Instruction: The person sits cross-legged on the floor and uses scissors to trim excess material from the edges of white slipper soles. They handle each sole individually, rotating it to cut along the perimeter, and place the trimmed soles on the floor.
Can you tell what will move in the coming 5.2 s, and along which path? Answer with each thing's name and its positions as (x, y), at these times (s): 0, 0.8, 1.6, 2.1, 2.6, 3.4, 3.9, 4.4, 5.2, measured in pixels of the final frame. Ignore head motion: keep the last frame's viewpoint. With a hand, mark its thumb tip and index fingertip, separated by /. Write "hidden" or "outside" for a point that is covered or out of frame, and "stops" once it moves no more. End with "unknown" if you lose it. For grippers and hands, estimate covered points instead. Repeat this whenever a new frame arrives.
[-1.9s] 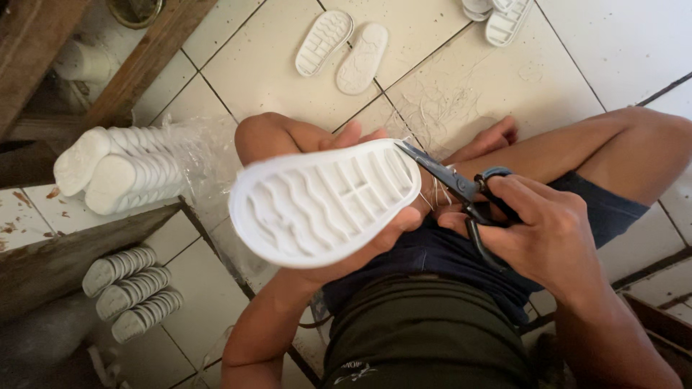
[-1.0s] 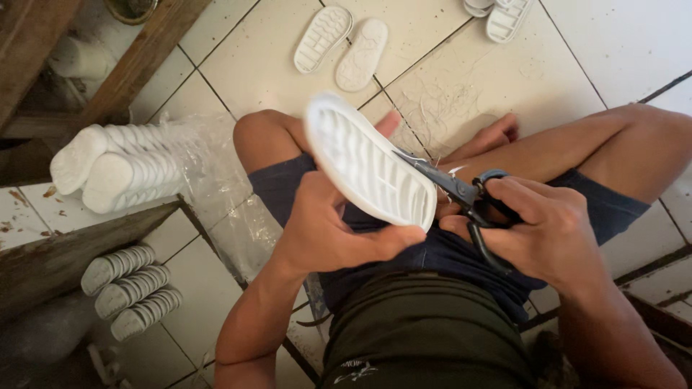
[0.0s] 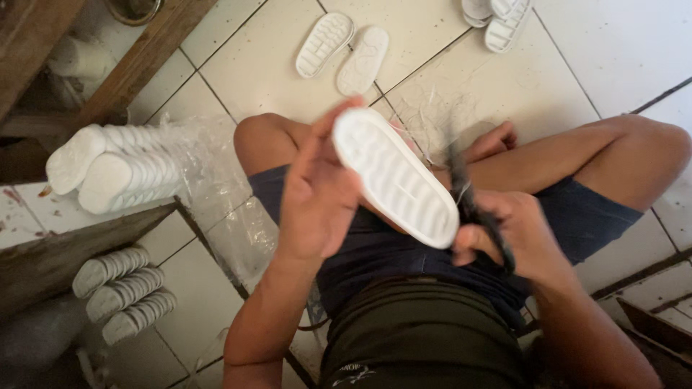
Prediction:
black-handled scissors: (463, 192) (469, 194) (470, 186) (479, 183) (485, 189) (473, 182) (473, 180) (471, 174) (466, 171)
white slipper sole: (395, 177) (398, 173) (407, 220) (399, 229) (372, 235) (321, 161) (343, 186) (341, 170) (342, 152)
left hand: (360, 179)/(359, 106) (382, 193)/(359, 118) (386, 210)/(395, 155) (383, 193)/(409, 184) (376, 173)/(410, 190) (383, 185)/(342, 101) (405, 209)/(379, 120) (406, 206)/(399, 160) (391, 194)/(374, 123)
right hand: (452, 235)/(451, 228) (462, 220)/(490, 194) (466, 214)/(499, 195) (476, 212)/(521, 194) (478, 223)/(513, 190) (452, 231)/(468, 189) (461, 216)/(506, 197) (479, 198)/(501, 177) (473, 198)/(503, 184)

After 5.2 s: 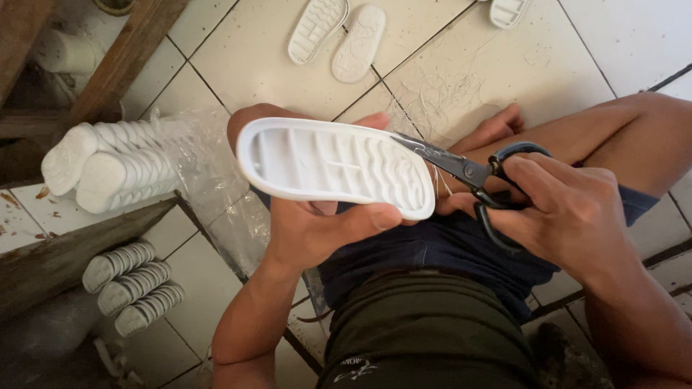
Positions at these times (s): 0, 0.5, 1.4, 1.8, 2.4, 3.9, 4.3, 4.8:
black-handled scissors: (472, 174) (447, 179) (472, 161) (543, 56) (451, 151) (419, 187) (452, 183) (456, 194)
white slipper sole: (335, 166) (395, 207) (379, 154) (479, 16) outside stops
white slipper sole: (358, 43) (358, 43) (358, 43) (358, 43) (358, 22) (374, 195) (325, 151) (319, 172)
left hand: (389, 212)/(369, 134) (404, 273)/(434, 203) (369, 134)/(377, 120) (379, 139)/(391, 126) (357, 75)/(341, 31) (381, 169)/(368, 113) (294, 136)/(293, 75) (296, 172)/(305, 86)
right hand: (480, 202)/(512, 189) (462, 197)/(477, 169) (435, 199)/(432, 184) (505, 69)/(488, 77) (435, 162)/(437, 170) (415, 205)/(433, 197) (431, 214)/(445, 206) (443, 227)/(476, 205)

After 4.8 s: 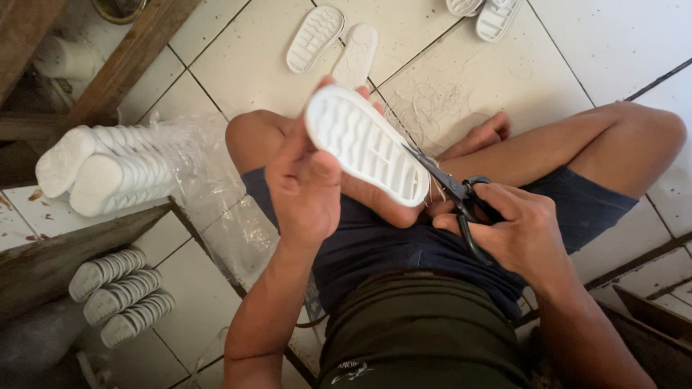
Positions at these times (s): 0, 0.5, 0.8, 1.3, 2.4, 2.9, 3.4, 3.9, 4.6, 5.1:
black-handled scissors: (457, 191) (446, 173) (446, 165) (449, 161) (457, 174) (461, 174) (456, 163) (469, 190) (444, 179) (483, 151)
white slipper sole: (367, 145) (388, 160) (387, 162) (381, 177) (357, 219) (336, 207) (349, 168) (333, 176) (387, 182) (409, 179)
left hand: (323, 162)/(327, 90) (361, 166)/(356, 110) (360, 170)/(361, 115) (363, 176)/(370, 131) (349, 164)/(371, 208) (369, 149)/(402, 196) (399, 213)/(371, 128) (390, 223)/(335, 133) (402, 261)/(409, 209) (367, 196)/(368, 115)
right hand: (445, 222)/(475, 201) (448, 201)/(467, 177) (454, 190)/(472, 175) (458, 179)/(481, 176) (473, 194)/(488, 179) (447, 206)/(454, 184) (436, 196)/(438, 194) (450, 219)/(497, 208) (453, 202)/(474, 186) (462, 203)/(444, 188)

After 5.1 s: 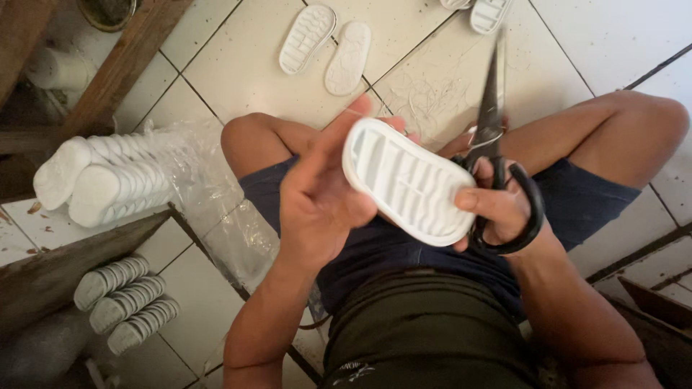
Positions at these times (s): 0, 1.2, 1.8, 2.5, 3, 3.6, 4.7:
black-handled scissors: (489, 146) (452, 178) (463, 176) (457, 185) (449, 189) (452, 195) (461, 161)
white slipper sole: (409, 182) (403, 204) (321, 244) (299, 196) (328, 231) (362, 186) (394, 160)
left hand: (363, 203)/(361, 112) (366, 205)/(356, 143) (339, 150)/(390, 180) (375, 197)/(334, 119) (399, 212)/(353, 152) (405, 248)/(388, 179) (355, 125)/(360, 117)
right hand: (468, 203)/(447, 186) (467, 197)/(481, 177) (467, 200)/(497, 179) (440, 218)/(444, 192) (433, 223)/(472, 197) (447, 220)/(476, 194) (437, 193)/(435, 182)

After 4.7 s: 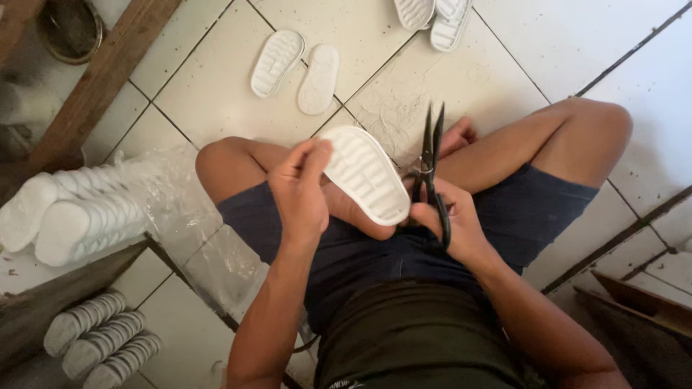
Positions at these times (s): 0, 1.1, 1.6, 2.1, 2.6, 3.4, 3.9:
black-handled scissors: (428, 173) (515, 137) (552, 95) (547, 66) (559, 61) (565, 59) (576, 59)
white slipper sole: (413, 10) (413, 10) outside outside outside outside outside
white slipper sole: (364, 175) (460, 122) (483, 91) (483, 68) (494, 59) (498, 59) (505, 58)
small stack of white slipper soles: (450, 22) (450, 22) (450, 22) (450, 22) (450, 22) outside outside
left hand: (323, 144)/(327, 135) (396, 66)/(401, 67) outside outside outside outside outside
right hand: (408, 206)/(406, 195) (481, 150)/(487, 160) (517, 113)/(516, 121) (515, 86)/(517, 98) (528, 76)/(524, 82) (534, 76)/(527, 84) (543, 75)/(533, 80)

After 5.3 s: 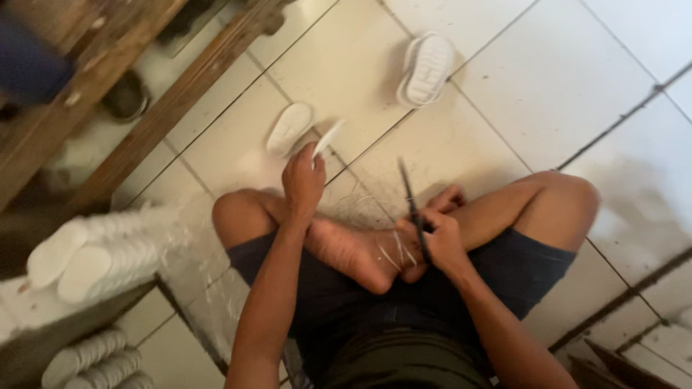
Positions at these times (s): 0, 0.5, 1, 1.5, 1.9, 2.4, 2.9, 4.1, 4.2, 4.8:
black-handled scissors: (416, 219) (411, 204) (399, 242) (399, 257) (400, 247) (402, 257) (417, 218) (399, 269) (399, 268) (383, 264)
white slipper sole: (289, 129) (292, 124) (315, 180) (361, 228) (374, 268) (321, 299) (352, 261) (306, 226) (311, 227) (347, 270)
white slipper sole: (327, 140) (347, 150) stops
left hand: (322, 155)/(316, 141) (286, 151)/(272, 128) (231, 195)/(234, 153) (305, 259)/(299, 202) (309, 263)/(324, 221) (311, 245)/(344, 267) (374, 312)/(385, 262) (323, 301)/(290, 213) (328, 303)/(292, 214) (335, 356)/(349, 279)
right hand: (402, 225)/(407, 225) (397, 214)/(400, 213) (387, 267)/(395, 238) (402, 282)/(416, 256) (410, 266)/(425, 260) (406, 287)/(425, 258) (397, 255)/(396, 256) (389, 303)/(417, 273) (390, 300)/(418, 277) (390, 292)/(405, 268)

